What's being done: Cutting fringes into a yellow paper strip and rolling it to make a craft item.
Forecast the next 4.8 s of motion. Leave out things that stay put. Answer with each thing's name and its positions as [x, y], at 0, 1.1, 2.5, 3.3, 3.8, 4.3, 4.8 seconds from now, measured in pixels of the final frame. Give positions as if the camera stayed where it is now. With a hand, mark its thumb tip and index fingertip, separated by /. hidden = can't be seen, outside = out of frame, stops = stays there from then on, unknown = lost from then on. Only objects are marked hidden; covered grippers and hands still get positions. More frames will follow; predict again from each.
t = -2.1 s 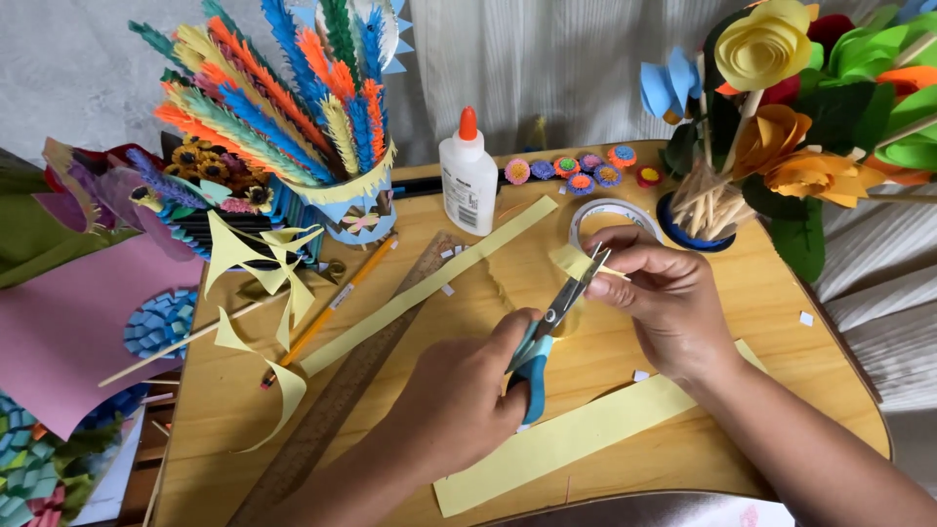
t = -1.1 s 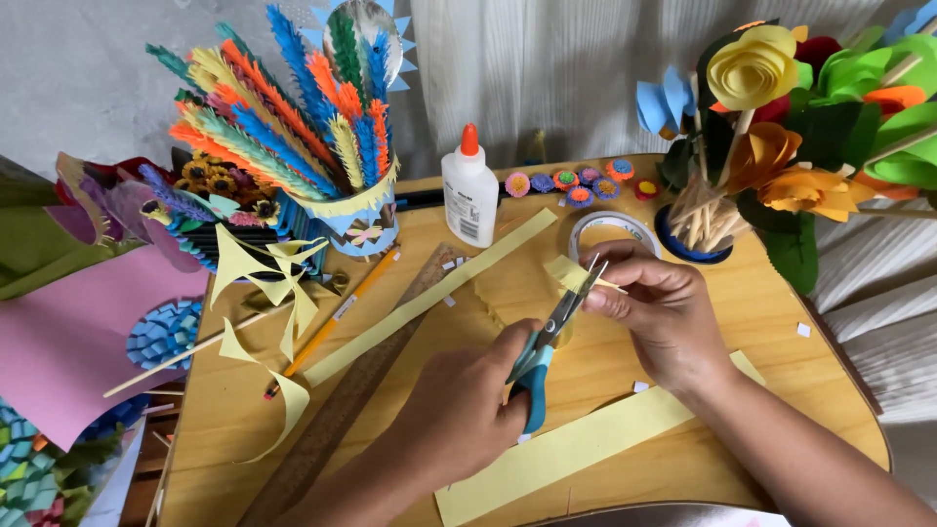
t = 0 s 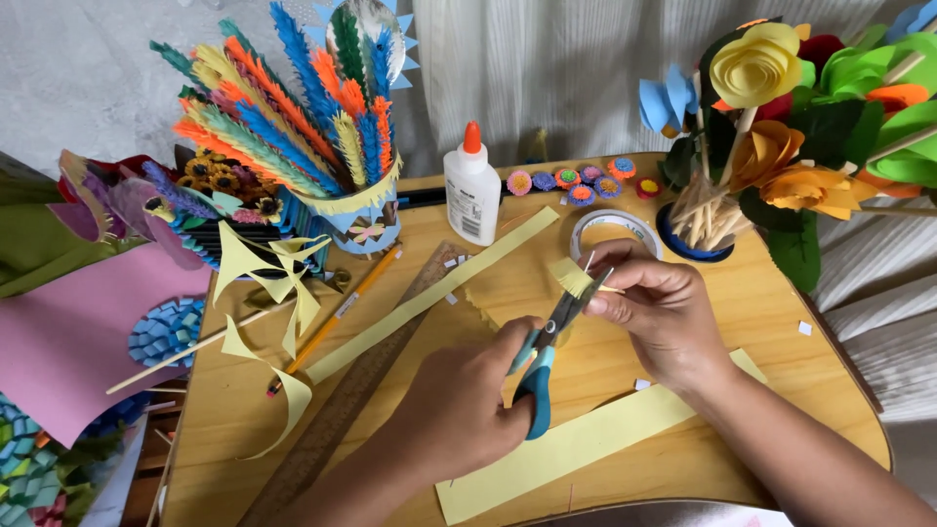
blue-handled scissors: [548, 335] [550, 337] [534, 332] [521, 349] [512, 352] [530, 347] [535, 346]
fringed yellow paper strip: [574, 277] [577, 279] [559, 274] [546, 291] [536, 296] [556, 290] [562, 289]
left hand: [524, 395]/[543, 332] [525, 399]/[550, 332] [511, 388]/[517, 354] [543, 425]/[487, 399] [528, 426]/[479, 402] [500, 411]/[496, 387] [505, 407]/[509, 379]
right hand: [592, 303]/[599, 299] [596, 304]/[606, 293] [580, 301]/[583, 293] [563, 321]/[568, 314] [558, 327]/[560, 318] [576, 318]/[579, 305] [582, 314]/[591, 305]

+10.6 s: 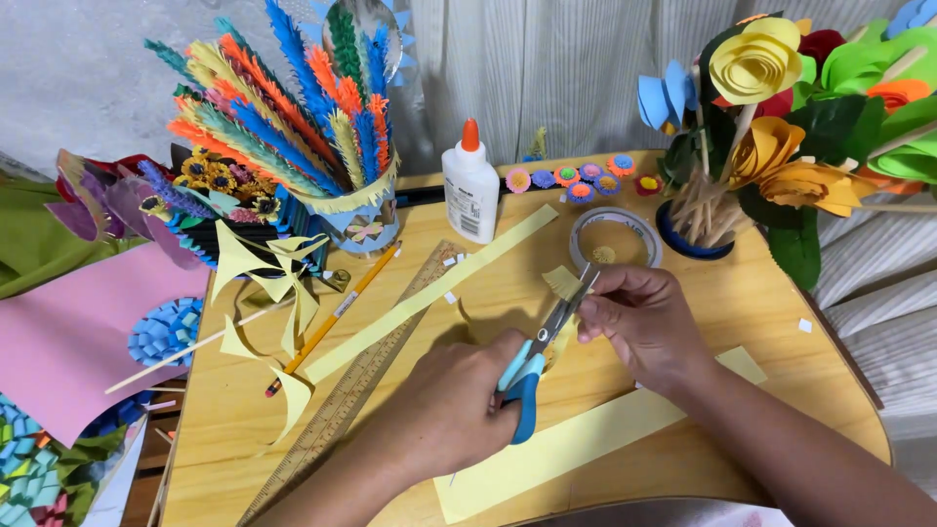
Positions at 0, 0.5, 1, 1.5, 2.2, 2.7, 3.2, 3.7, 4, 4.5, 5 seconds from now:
blue-handled scissors: [539, 343] [537, 343] [524, 321] [488, 295] [476, 290] [484, 298] stops
fringed yellow paper strip: [562, 283] [562, 282] [539, 263] [513, 280] [512, 282] [518, 292] [520, 294] stops
left hand: [507, 402]/[520, 382] [508, 400]/[526, 379] [507, 375]/[518, 348] [477, 353]/[479, 338] [467, 345]/[469, 318] [476, 350]/[479, 319] [475, 354]/[479, 330] [477, 358]/[481, 332] [472, 367]/[475, 335] [475, 362]/[480, 317] [475, 363]/[482, 315]
right hand: [585, 308]/[588, 293] [582, 306]/[586, 292] [567, 276]/[566, 263] [517, 245]/[521, 206] [508, 242]/[501, 230] [506, 243]/[503, 235] [507, 241]/[509, 236] [507, 244]/[509, 241] [506, 241]/[507, 237] [500, 250]/[500, 250] [506, 250]/[505, 249]

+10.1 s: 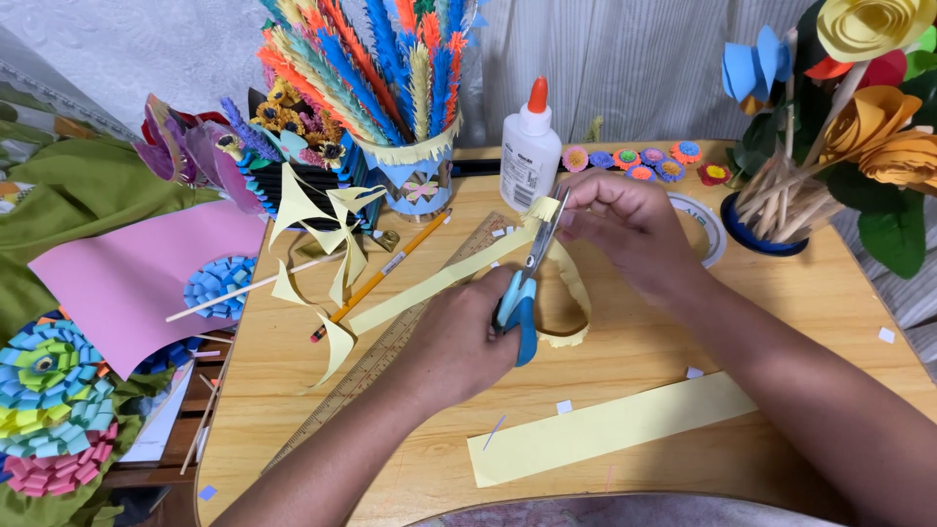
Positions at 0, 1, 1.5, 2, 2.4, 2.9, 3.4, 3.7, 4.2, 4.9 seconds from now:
blue-handled scissors: [529, 271] [521, 288] stops
left hand: [519, 320]/[523, 295] [489, 335]/[507, 333] [486, 341]/[500, 326] [488, 334]/[500, 326] [485, 333]/[504, 319] [483, 332]/[499, 321] [485, 343]/[504, 315] [479, 345]/[500, 322] [479, 339]/[496, 328] [488, 330]/[500, 328]
right hand: [557, 217]/[555, 217] [565, 256]/[545, 237] [571, 246]/[553, 225] [561, 255]/[543, 234] [561, 255]/[540, 235] [559, 257]/[541, 235] [564, 258]/[541, 234] [559, 262]/[540, 239] [560, 260]/[541, 240] [560, 255]/[541, 228]

